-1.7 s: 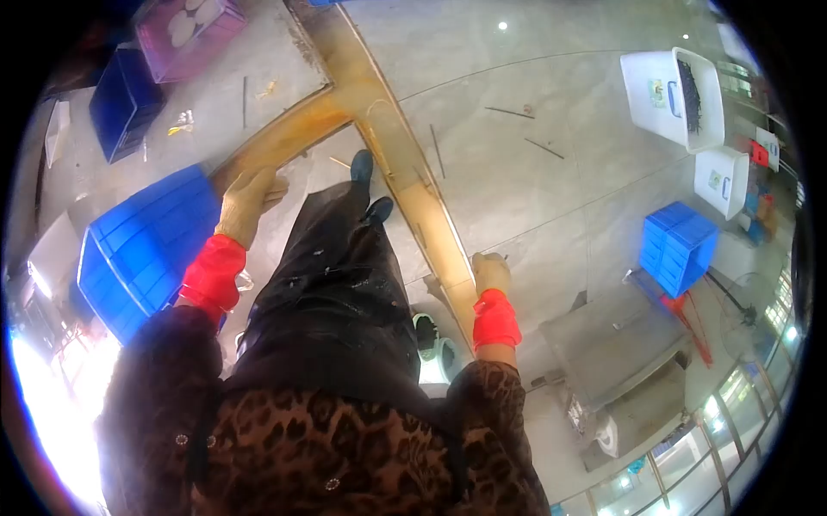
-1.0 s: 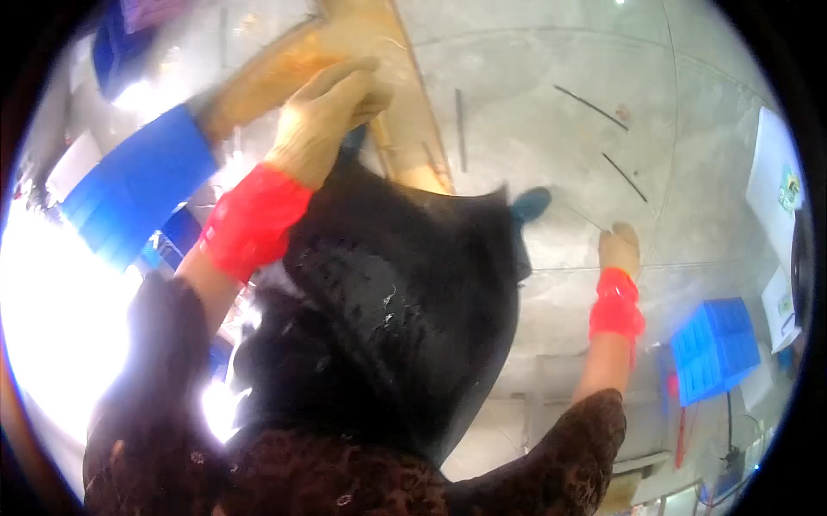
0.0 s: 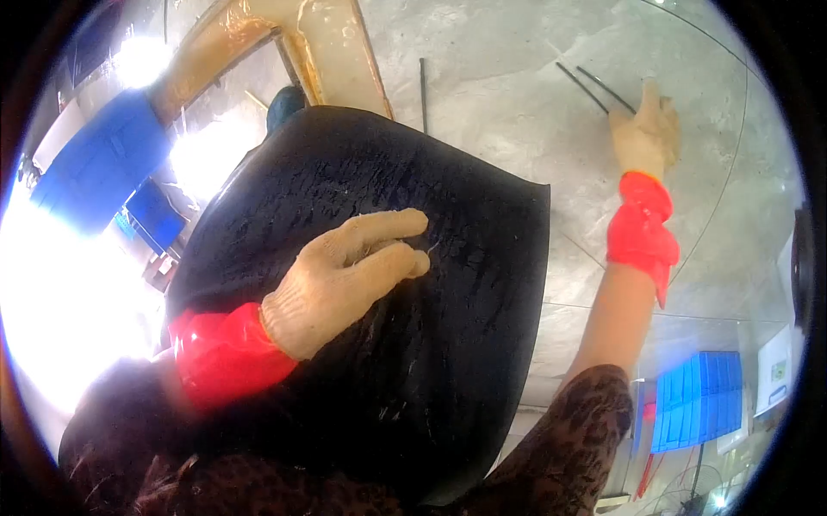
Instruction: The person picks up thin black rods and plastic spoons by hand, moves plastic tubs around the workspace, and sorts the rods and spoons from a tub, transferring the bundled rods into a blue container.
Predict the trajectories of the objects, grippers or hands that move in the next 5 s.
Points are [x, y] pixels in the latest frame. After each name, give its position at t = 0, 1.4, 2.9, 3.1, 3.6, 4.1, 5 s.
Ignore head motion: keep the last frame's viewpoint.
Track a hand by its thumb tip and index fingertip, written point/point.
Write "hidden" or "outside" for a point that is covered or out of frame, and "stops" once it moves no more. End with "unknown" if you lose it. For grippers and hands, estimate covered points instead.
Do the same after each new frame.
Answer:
bunch of thin black rods: [605, 98] [319, 102] [258, 149] [209, 134] [34, 227] [41, 230] [95, 188]
long white paper wrapper: hidden [151, 117] [241, 95] [154, 87] hidden hidden hidden
left hand: [407, 272]/[410, 241] [138, 235]/[163, 211] [142, 209]/[167, 191] [139, 198]/[166, 183] [47, 269]/[59, 258] [40, 251]/[48, 243] [107, 183]/[105, 170]
right hand: [633, 109]/[652, 103] [338, 113]/[362, 126] [279, 135]/[287, 148] [236, 120]/[241, 124] [35, 197]/[43, 198] [32, 216]/[43, 213] [148, 41]/[150, 32]

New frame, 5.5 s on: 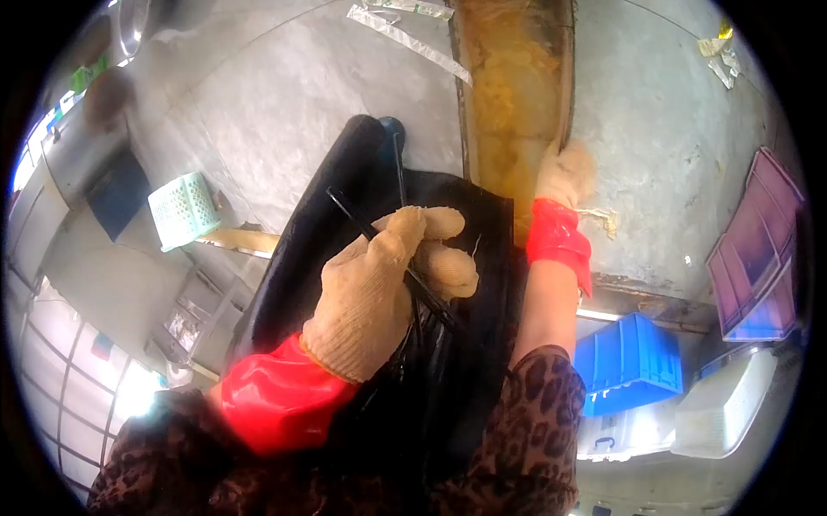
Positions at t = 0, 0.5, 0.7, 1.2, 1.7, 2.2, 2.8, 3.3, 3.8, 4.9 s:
bunch of thin black rods: [398, 261] [420, 283] [512, 488] hidden hidden hidden hidden hidden hidden hidden
left hand: [415, 231]/[449, 248] [450, 306]/[479, 302] outside/[546, 487] unknown
right hand: [551, 154]/[572, 158] [515, 362]/[554, 314] outside/[562, 472] unknown

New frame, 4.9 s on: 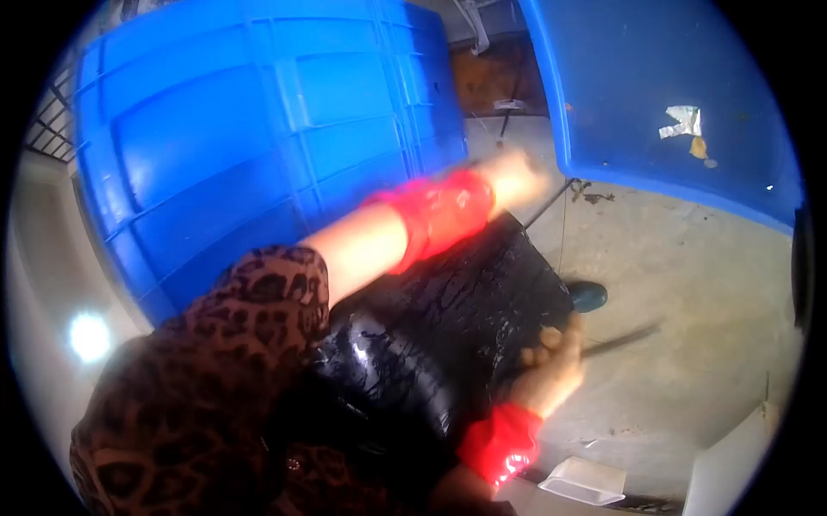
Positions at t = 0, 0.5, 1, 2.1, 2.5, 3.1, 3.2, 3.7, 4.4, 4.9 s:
bunch of thin black rods: [601, 347] [629, 343] [624, 327] [609, 320] [616, 325] [625, 283] [585, 277] [665, 472] hidden hidden
white plastic spoon: [509, 104] [509, 104] [509, 104] [509, 104] [510, 106] [500, 151] [516, 194] outside hidden hidden
left hand: [546, 192]/[536, 185] [493, 131]/[486, 120] [534, 204]/[518, 198] [498, 162]/[478, 161] [505, 122]/[489, 107] [483, 144]/[485, 163] [492, 194]/[498, 210] outside unknown
right hand: [579, 334]/[577, 323] [608, 322]/[605, 313] [596, 313]/[595, 300] [579, 309]/[582, 299] [583, 313]/[588, 301] [575, 290]/[582, 284] [551, 312]/[562, 305] [618, 498]/[607, 472] unknown

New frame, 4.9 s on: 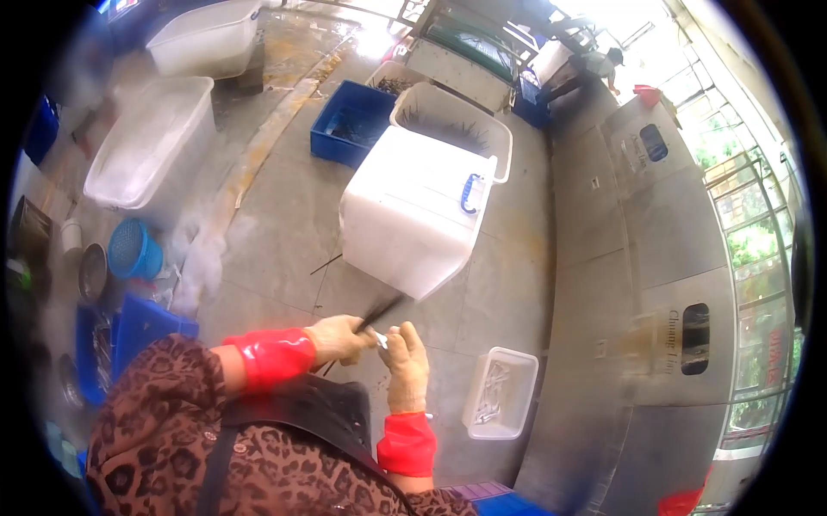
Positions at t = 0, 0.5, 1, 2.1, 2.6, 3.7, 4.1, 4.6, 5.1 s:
bunch of thin black rods: [362, 325] [505, 315] [568, 132] hidden hidden hidden hidden hidden hidden
empty white plastic tub with blue handles: [413, 210] [413, 210] [413, 210] [488, 229] [523, 276] [521, 316] [546, 256] [556, 187] [578, 148]
left hand: [378, 347]/[367, 353] [486, 306]/[473, 305] [450, 255]/[441, 260] [460, 245]/[451, 251] [424, 216]/[416, 221] [484, 206]/[473, 212] [527, 189]/[513, 199] [546, 147]/[549, 156] [537, 69]/[540, 67]
right hand: [395, 342]/[400, 331] [537, 309]/[534, 310] [579, 150]/[574, 157] [520, 205]/[524, 206] [504, 328]/[506, 336] [518, 339]/[507, 346] [571, 263]/[563, 269] [581, 143]/[587, 155] [594, 102]/[600, 111]

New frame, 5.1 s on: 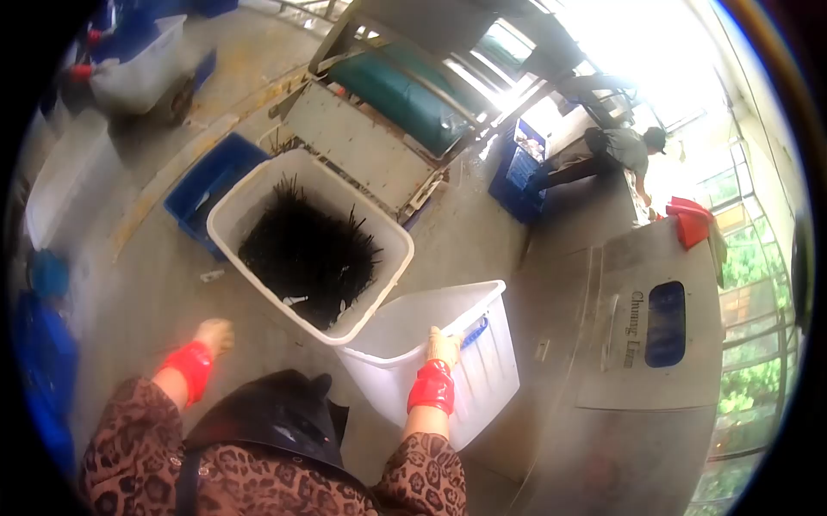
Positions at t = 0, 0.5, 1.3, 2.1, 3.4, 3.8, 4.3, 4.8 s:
empty white plastic tub with blue handles: [433, 359] [517, 344] [481, 287] [477, 282] [378, 315] [374, 319] [348, 292] [304, 256]
white plastic tub filled with black rods: [310, 248] [310, 248] [310, 248] [310, 248] [269, 323] [233, 386] [215, 409] [215, 409]
left hand: [239, 332]/[235, 336] [298, 345]/[298, 353] [251, 316]/[256, 325] [334, 345]/[335, 350] [249, 361]/[246, 365] [255, 399]/[250, 402] [302, 330]/[312, 331] [292, 292]/[289, 298]
right hand: [431, 337]/[456, 341] [498, 330]/[512, 326] [472, 278]/[482, 283] [472, 272]/[492, 276] [401, 306]/[409, 306] [396, 319]/[407, 315] [413, 298]/[413, 293] [352, 297]/[354, 299]

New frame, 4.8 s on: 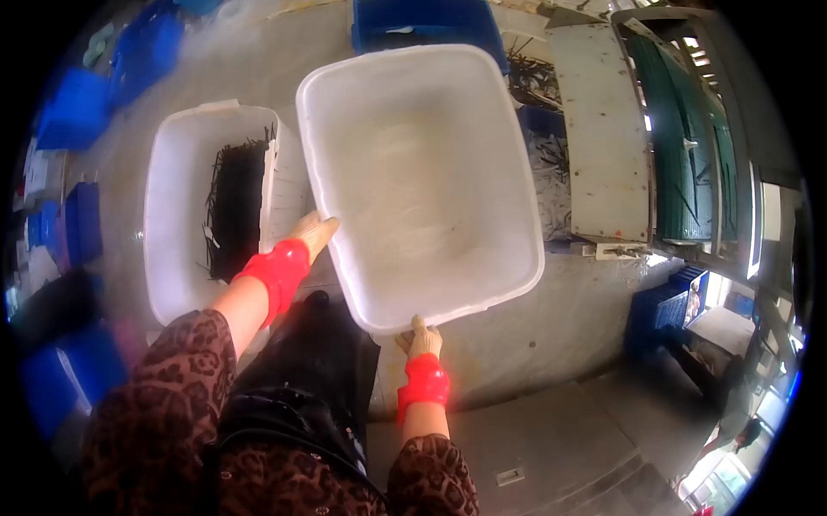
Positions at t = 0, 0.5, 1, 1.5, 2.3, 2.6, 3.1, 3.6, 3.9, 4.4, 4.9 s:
empty white plastic tub with blue handles: [420, 187] [392, 108] outside [425, 108] [425, 108] [425, 108] [425, 108] [425, 108] [425, 108] [425, 108] hidden
white plastic tub filled with black rods: [222, 209] [222, 209] [222, 209] [222, 209] [222, 209] [222, 209] [74, 246] [86, 245] [83, 239] hidden hidden
left hand: [335, 225]/[329, 224] [296, 150]/[302, 153] unknown
right hand: [419, 320]/[419, 320] [378, 261]/[372, 271] [53, 173]/[66, 186] unknown

